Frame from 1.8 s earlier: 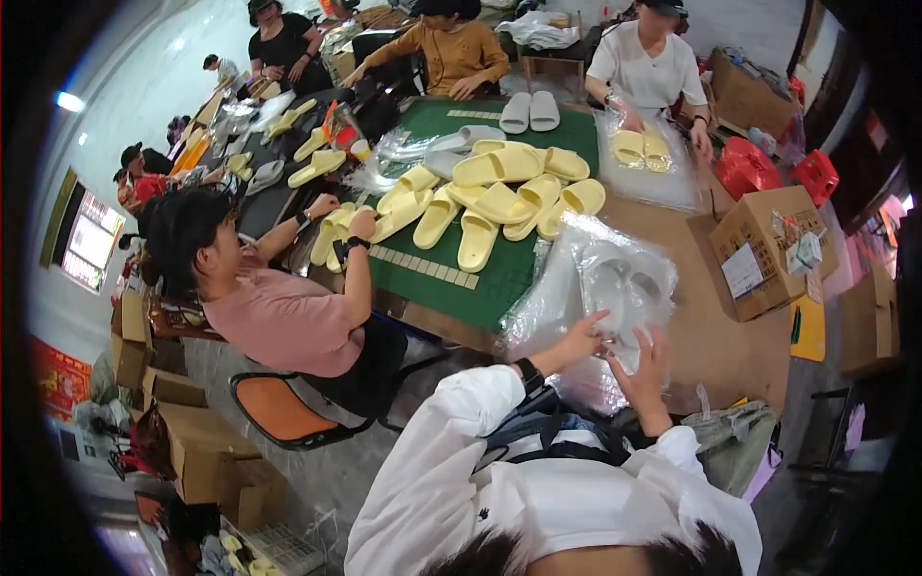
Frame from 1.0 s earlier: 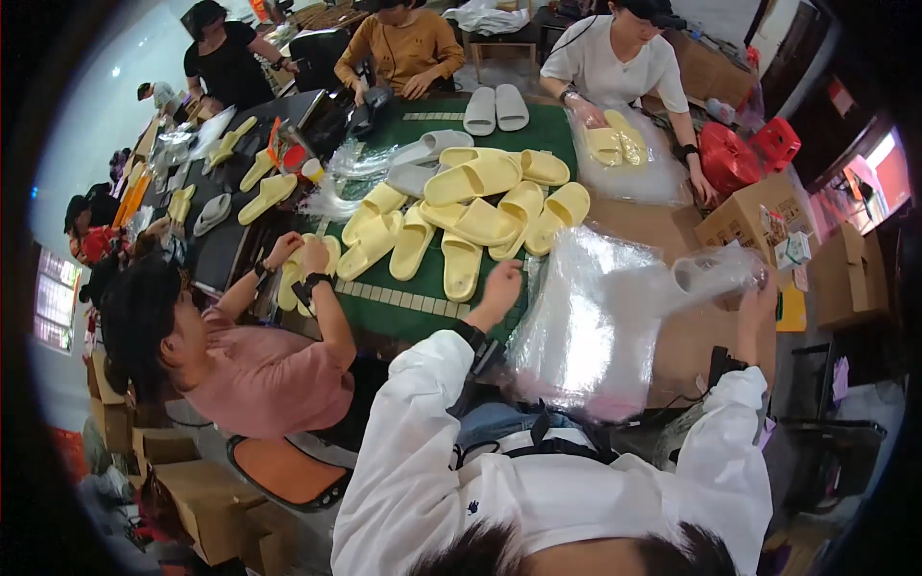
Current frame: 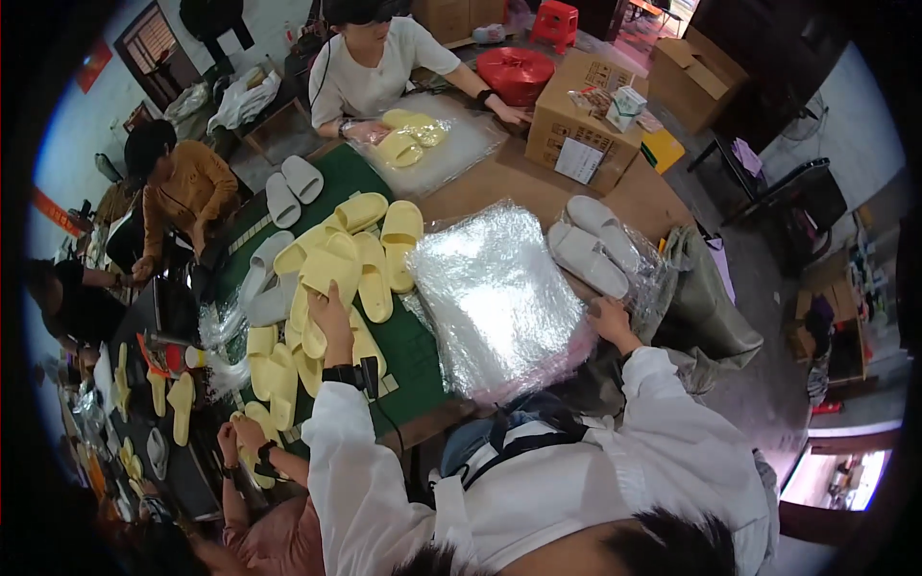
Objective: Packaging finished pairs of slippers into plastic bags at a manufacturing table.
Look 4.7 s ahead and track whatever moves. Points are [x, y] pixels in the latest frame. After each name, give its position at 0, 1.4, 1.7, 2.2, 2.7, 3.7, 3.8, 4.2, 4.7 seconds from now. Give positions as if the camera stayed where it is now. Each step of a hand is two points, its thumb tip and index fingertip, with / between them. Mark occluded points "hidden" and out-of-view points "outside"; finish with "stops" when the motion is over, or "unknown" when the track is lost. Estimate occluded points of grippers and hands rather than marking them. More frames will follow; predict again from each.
pair of yellow slippers: [326, 285] [522, 277] [506, 280] [492, 279] [521, 274] [613, 347] [618, 343] [620, 344] [626, 337]
left hand: [333, 284]/[327, 281] [544, 376]/[549, 353] [533, 381]/[535, 361] [519, 375]/[521, 353] [513, 380]/[513, 357] [513, 375]/[512, 359] [510, 369]/[508, 358] [528, 358]/[522, 351] [533, 365]/[523, 350]
right hand: [589, 317]/[593, 301] [557, 262]/[573, 243] [535, 281]/[542, 259] [471, 285]/[488, 268] [539, 273]/[534, 266] [632, 345]/[618, 344] [636, 338]/[622, 337] [641, 340]/[626, 337] [646, 333]/[631, 330]

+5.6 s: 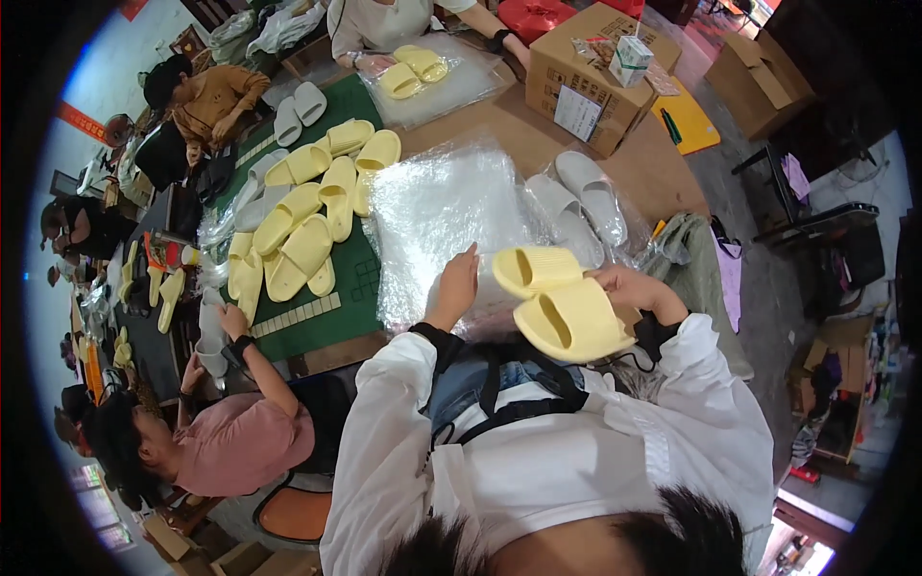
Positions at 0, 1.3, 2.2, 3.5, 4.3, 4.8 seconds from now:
pair of yellow slippers: [559, 302] [466, 222] [600, 180] [581, 176] stops
pair of yellow slippers: [294, 239] [294, 239] [294, 239] [284, 201] [471, 239] [476, 230]
clear plastic bag: [452, 233] [460, 229] [608, 194] [595, 192] stops
left hand: [476, 259]/[474, 247] [523, 268]/[531, 243] [409, 281]/[396, 260] [305, 212]/[289, 205] [484, 306]/[485, 301] [474, 339]/[483, 321]
right hand: [589, 299]/[577, 293] [500, 266]/[485, 238] [644, 209]/[637, 210] [480, 297]/[479, 280] [513, 268]/[508, 254] [468, 231]/[479, 223]

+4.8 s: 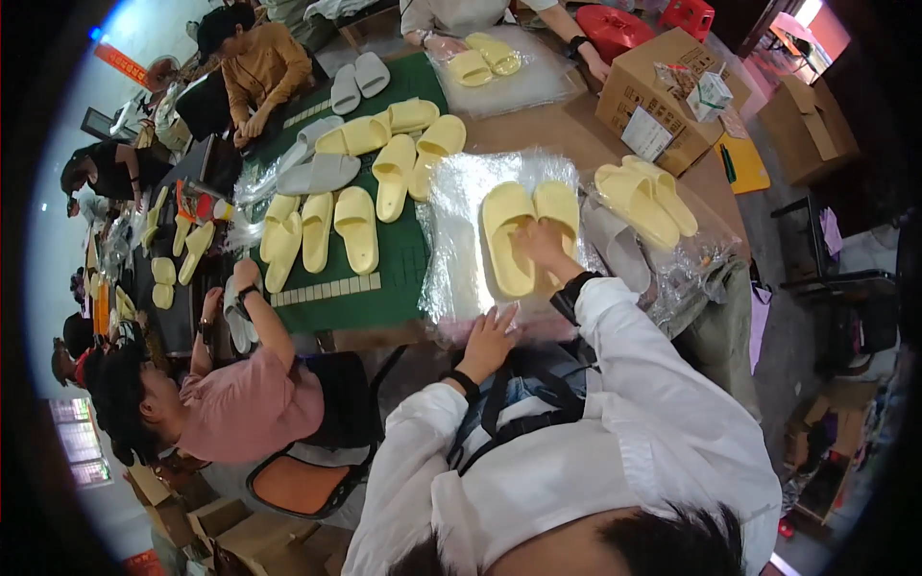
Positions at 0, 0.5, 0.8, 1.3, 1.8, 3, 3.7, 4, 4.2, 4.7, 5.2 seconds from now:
pair of yellow slippers: [529, 233] [585, 318] [552, 334] [550, 283] [536, 240] [496, 207] [447, 202] [504, 179] [570, 128] [621, 171] [623, 177]
clear plastic bag: [497, 245] [497, 245] [498, 239] [495, 250] [505, 239] [488, 220] [441, 208] [478, 190] [579, 140] [634, 185] [635, 191]
left hand: [508, 341]/[520, 326] [492, 309]/[501, 289] [485, 285]/[492, 274] [487, 267]/[488, 264] [541, 297]/[544, 291] [535, 256]/[516, 218] [463, 242]/[477, 213] [451, 254]/[469, 225] [430, 255]/[443, 235] [400, 263]/[404, 251] [347, 239]/[340, 227]
right hand: [521, 233]/[531, 226] [613, 321]/[599, 313] [578, 334]/[561, 333] [557, 292]/[557, 284] [543, 275]/[548, 270] [557, 249]/[560, 236] [474, 253]/[479, 191] [556, 182]/[547, 160] [623, 153]/[604, 131] [655, 212]/[639, 191] [653, 232]/[651, 195]

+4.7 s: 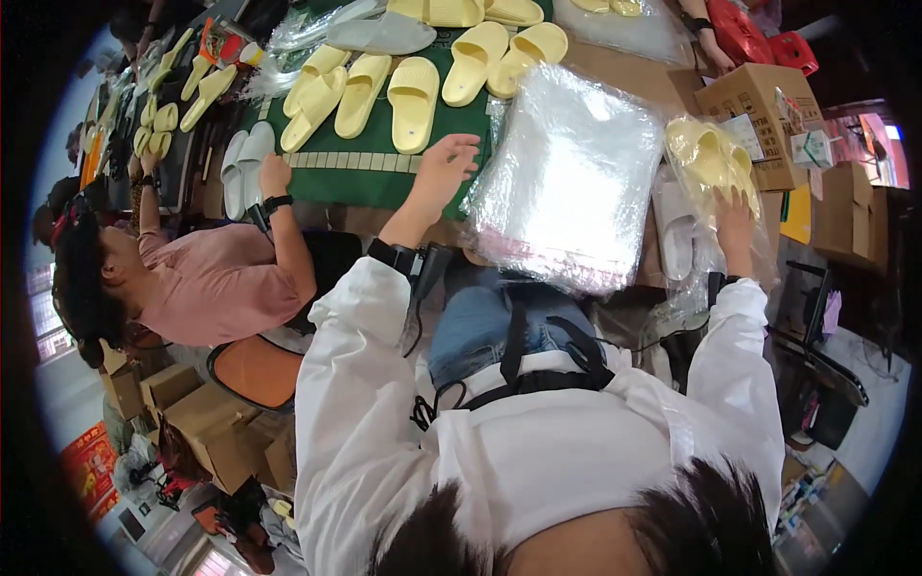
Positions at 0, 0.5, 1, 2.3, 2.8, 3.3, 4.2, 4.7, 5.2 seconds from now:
gray slipper pair in clear bag: [677, 230] [677, 230] [677, 230] [684, 237] [679, 228] [661, 226] [701, 314] [692, 519] [673, 414]
pair of yellow slippers: [718, 200] [718, 200] [718, 200] [718, 200] [725, 221] [696, 206] [728, 271] [722, 505] [703, 386]
pair of yellow slippers: [710, 161] [712, 168] [713, 158] [713, 158] [713, 166] [691, 151] [707, 227] [726, 458] [709, 322]
pair of yellow slippers: [389, 101] [389, 101] [396, 101] [567, 151] [576, 151] stops
clear plastic bag: [725, 222] [725, 222] [725, 222] [725, 222] [729, 241] [700, 227] [727, 297] [715, 522] [697, 408]
clear plastic bag: [716, 180] [717, 187] [718, 178] [718, 178] [715, 184] [692, 171] [710, 246] [720, 476] [705, 349]
green woven sack: [727, 344] [727, 344] [727, 344] [727, 344] [727, 344] [727, 344] [727, 344] [694, 350] [715, 382]
left hand: [473, 152]/[479, 141] [405, 107]/[400, 93] [413, 107]/[398, 87] [563, 172]/[557, 129] [657, 200]/[679, 158] [670, 189]/[684, 186] [676, 309]/[693, 300] [651, 371]/[675, 356] [587, 353]/[589, 342]
right hand: [724, 214]/[718, 188] [717, 231]/[729, 198] [599, 244]/[606, 208] [675, 267]/[695, 273] [706, 228]/[709, 227] [672, 249]/[666, 271] [731, 307]/[738, 308] [703, 526]/[709, 527] [699, 441]/[702, 433]

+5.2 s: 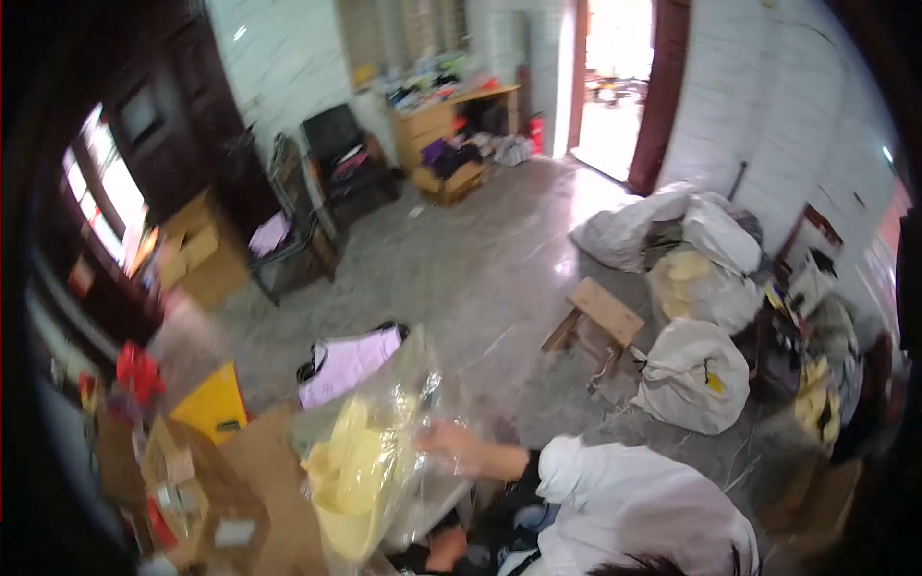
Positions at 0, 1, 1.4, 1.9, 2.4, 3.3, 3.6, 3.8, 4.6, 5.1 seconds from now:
pair of yellow slippers: [383, 446] [403, 455] [403, 455] [403, 455] hidden hidden hidden hidden hidden hidden
pair of yellow slippers: [346, 482] [397, 439] [397, 439] [397, 439] hidden hidden hidden hidden hidden hidden
clear plastic bag: [401, 438] [404, 462] [404, 462] [404, 462] hidden hidden hidden hidden hidden hidden
clear plastic bag: [363, 468] [398, 442] [398, 442] [398, 442] hidden hidden hidden hidden hidden hidden
green woven sack: [375, 403] [386, 441] [387, 457] [375, 455] [337, 505] stops
left hand: [466, 535]/[460, 533] [465, 526]/[461, 520] [466, 518]/[461, 500] [443, 527]/[441, 527] outside unknown
right hand: [409, 462]/[402, 452] [443, 514]/[441, 506] [466, 496]/[484, 487] [469, 493]/[462, 485] outside outside outside outside outside outside

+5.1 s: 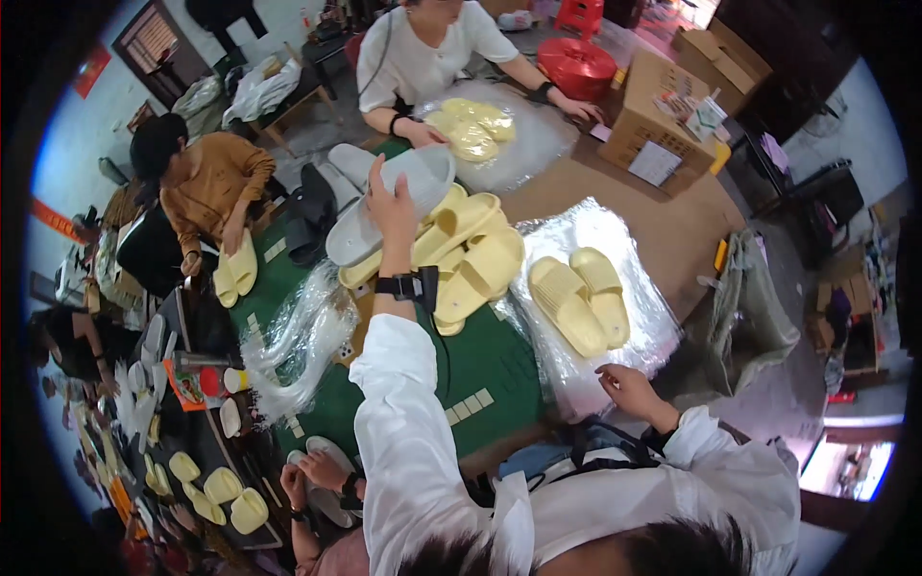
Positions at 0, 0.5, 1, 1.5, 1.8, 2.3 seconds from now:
pair of yellow slippers: [579, 300] [579, 300] [563, 299] [613, 294] [609, 294] [603, 289]
pair of gray slippers: [392, 204] [413, 217] [408, 224] stops
left hand: [404, 180]/[382, 162] [426, 239]/[402, 222] [589, 381]/[593, 366] [598, 382]/[602, 361] [593, 365]/[590, 350] [591, 348]/[571, 339]
right hand: [603, 381]/[600, 374] [615, 384]/[612, 374] [555, 315]/[554, 298] [606, 299]/[602, 289] [598, 306]/[597, 293] [603, 287]/[605, 285]

